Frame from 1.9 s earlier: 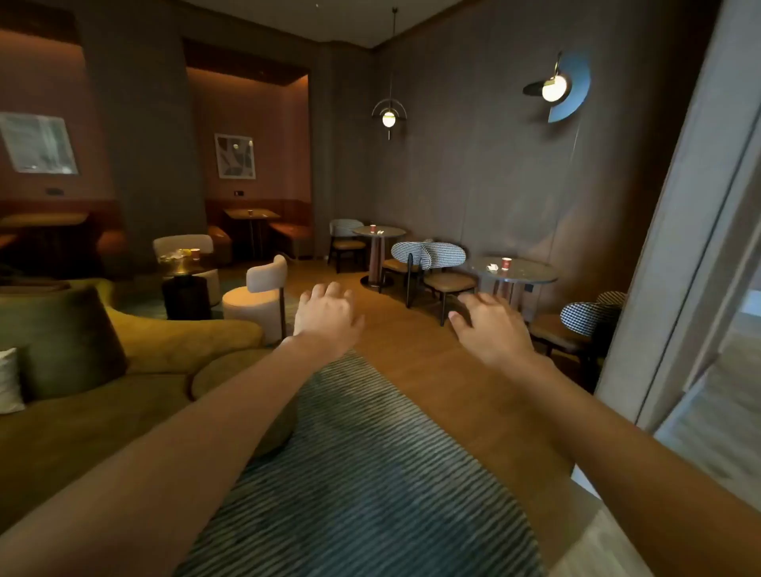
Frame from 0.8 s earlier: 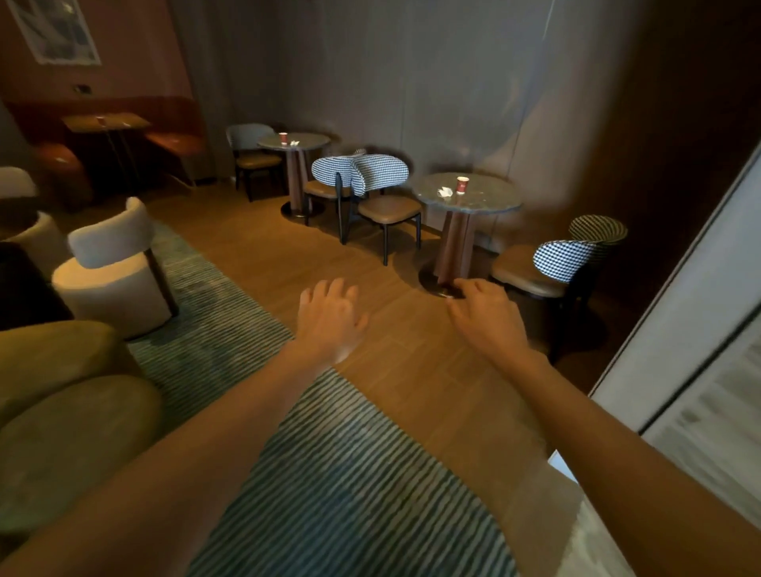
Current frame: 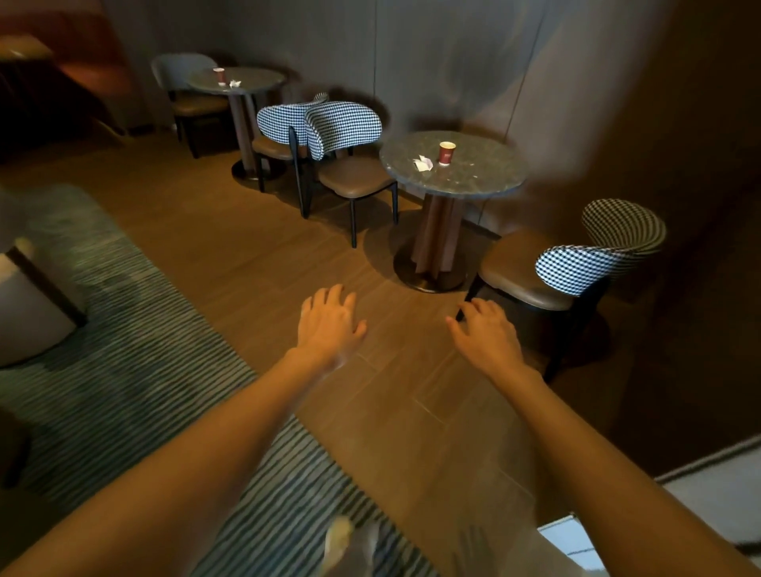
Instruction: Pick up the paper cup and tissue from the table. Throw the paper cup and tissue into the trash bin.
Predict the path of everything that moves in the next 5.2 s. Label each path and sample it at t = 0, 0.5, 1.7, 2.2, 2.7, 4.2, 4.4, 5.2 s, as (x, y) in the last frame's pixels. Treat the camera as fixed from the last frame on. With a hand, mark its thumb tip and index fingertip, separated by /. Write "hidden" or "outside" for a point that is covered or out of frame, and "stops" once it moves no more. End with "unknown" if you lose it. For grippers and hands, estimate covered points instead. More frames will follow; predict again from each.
red paper cup: (446, 153) (446, 153) (446, 153) (446, 153) (447, 153) (442, 144) (432, 140) (367, 169)
white tissue: (423, 163) (423, 163) (423, 163) (423, 163) (423, 163) (414, 139) (403, 137) (352, 188)
left hand: (367, 316)/(353, 289) (383, 221)/(377, 208) (411, 146)/(407, 143) (424, 144)/(421, 143) (420, 152)/(414, 157) (414, 134)/(411, 141) (402, 136)/(403, 136) (357, 185)/(352, 190)
right hand: (449, 317)/(462, 300) (432, 230)/(441, 227) (443, 150)/(447, 150) (447, 148)/(459, 144) (440, 155)/(451, 151) (433, 148)/(445, 141) (424, 145)/(434, 136) (373, 174)/(365, 167)

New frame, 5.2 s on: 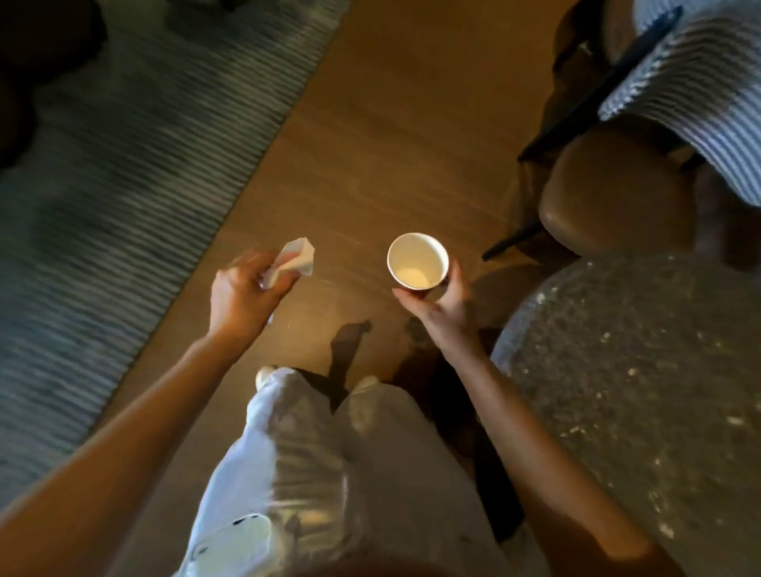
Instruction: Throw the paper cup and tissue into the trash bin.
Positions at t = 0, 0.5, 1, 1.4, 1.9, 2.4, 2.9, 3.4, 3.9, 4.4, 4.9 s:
red paper cup: (417, 264) (178, 248) outside outside outside outside outside outside outside outside outside
white tissue: (291, 261) (72, 325) outside outside outside outside outside outside outside outside outside
left hand: (294, 272)/(284, 264) (13, 333)/(11, 331) outside outside outside outside outside unknown
right hand: (394, 291)/(431, 256) (119, 285)/(147, 228) outside outside outside outside outside unknown

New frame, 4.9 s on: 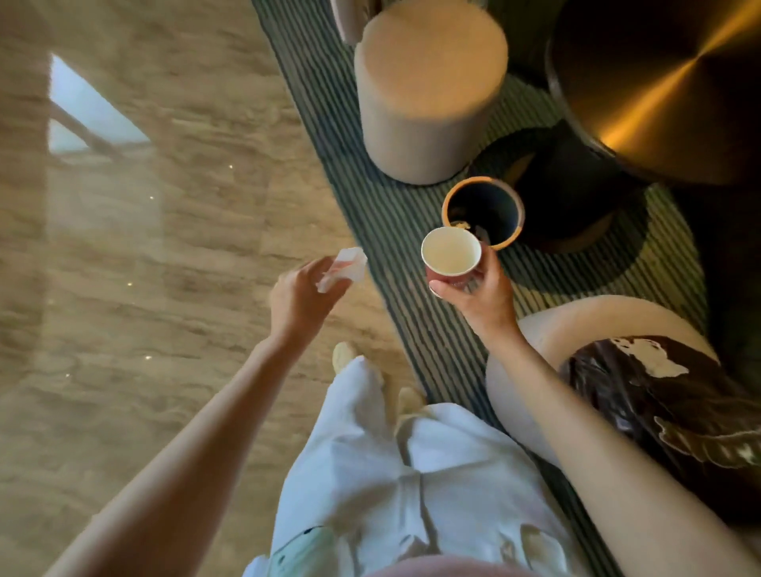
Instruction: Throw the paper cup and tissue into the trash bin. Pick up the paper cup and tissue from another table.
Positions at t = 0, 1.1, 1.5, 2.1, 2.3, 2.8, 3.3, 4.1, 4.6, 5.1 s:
red paper cup: (451, 258) (507, 251) (476, 237) (476, 237) (476, 237) hidden hidden hidden hidden hidden
white tissue: (345, 269) (482, 234) (460, 229) (460, 229) (460, 229) hidden hidden hidden hidden hidden
left hand: (348, 278)/(340, 263) (502, 176)/(509, 170) (482, 164)/(498, 153) (461, 264)/(487, 266) (443, 376)/(469, 388) outside outside outside unknown
right hand: (432, 283)/(463, 242) (502, 184)/(529, 192) (484, 186)/(514, 203) (454, 322)/(460, 348) (402, 440)/(408, 469) outside outside outside unknown

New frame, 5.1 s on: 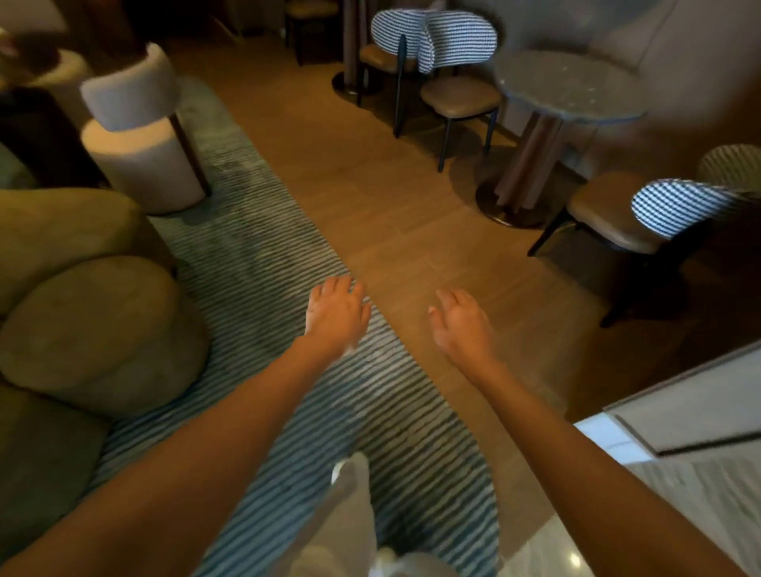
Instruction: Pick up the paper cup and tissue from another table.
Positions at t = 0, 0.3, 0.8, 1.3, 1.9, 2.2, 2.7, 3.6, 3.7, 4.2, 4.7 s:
left hand: (369, 300)/(359, 289) (356, 200)/(348, 190) (368, 99)/(361, 91) (376, 71)/(368, 65) (347, 22)/(341, 18) (338, 2)/outside outside outside outside outside outside
right hand: (434, 308)/(440, 296) (405, 204)/(408, 195) (403, 94)/(406, 89) (403, 62)/(406, 60) (376, 22)/(381, 23) (361, 0)/outside outside outside outside outside outside

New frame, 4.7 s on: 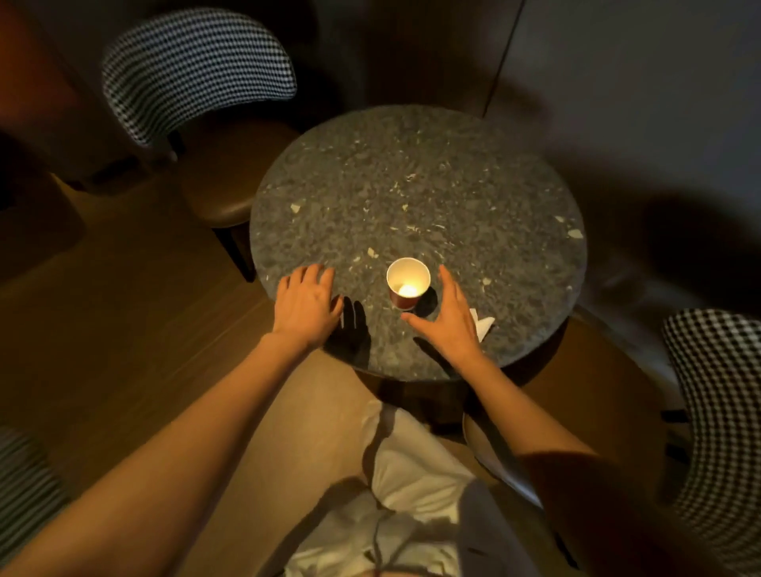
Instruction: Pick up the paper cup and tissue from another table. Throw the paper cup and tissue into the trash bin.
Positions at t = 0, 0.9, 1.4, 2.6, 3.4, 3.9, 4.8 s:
red paper cup: (408, 283) (442, 273) (520, 385) (497, 488) outside hidden hidden
white tissue: (482, 325) (482, 325) (474, 339) (483, 385) outside hidden hidden
left hand: (342, 295)/(331, 267) (389, 270)/(402, 250) (467, 348)/(497, 325) (472, 399)/(511, 375) outside unknown
right hand: (402, 315)/(442, 268) (414, 277)/(463, 274) (487, 379)/(543, 393) (464, 457)/(522, 504) outside unknown

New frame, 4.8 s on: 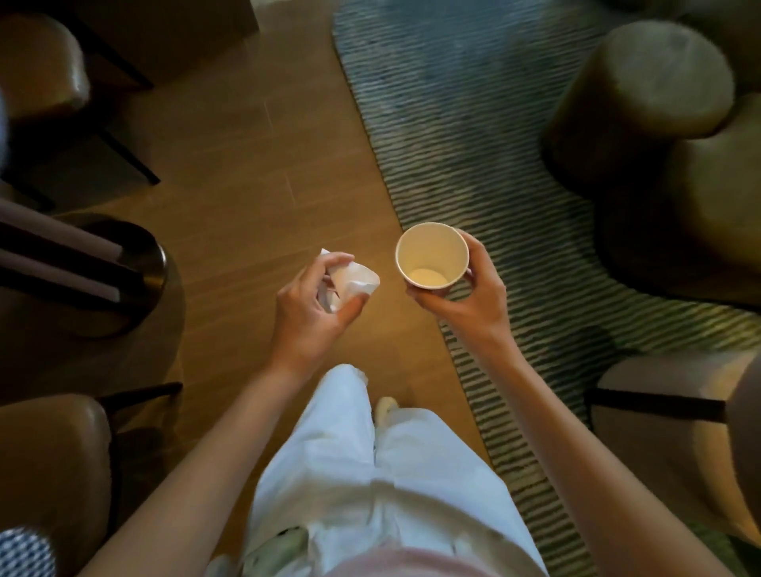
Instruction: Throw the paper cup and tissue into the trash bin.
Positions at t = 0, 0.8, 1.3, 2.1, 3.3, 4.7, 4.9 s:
red paper cup: (432, 259) outside outside outside outside outside outside
white tissue: (348, 282) outside outside outside outside outside outside
left hand: (369, 293)/(351, 258) outside outside outside outside outside outside
right hand: (408, 288)/(445, 235) outside outside outside outside outside outside

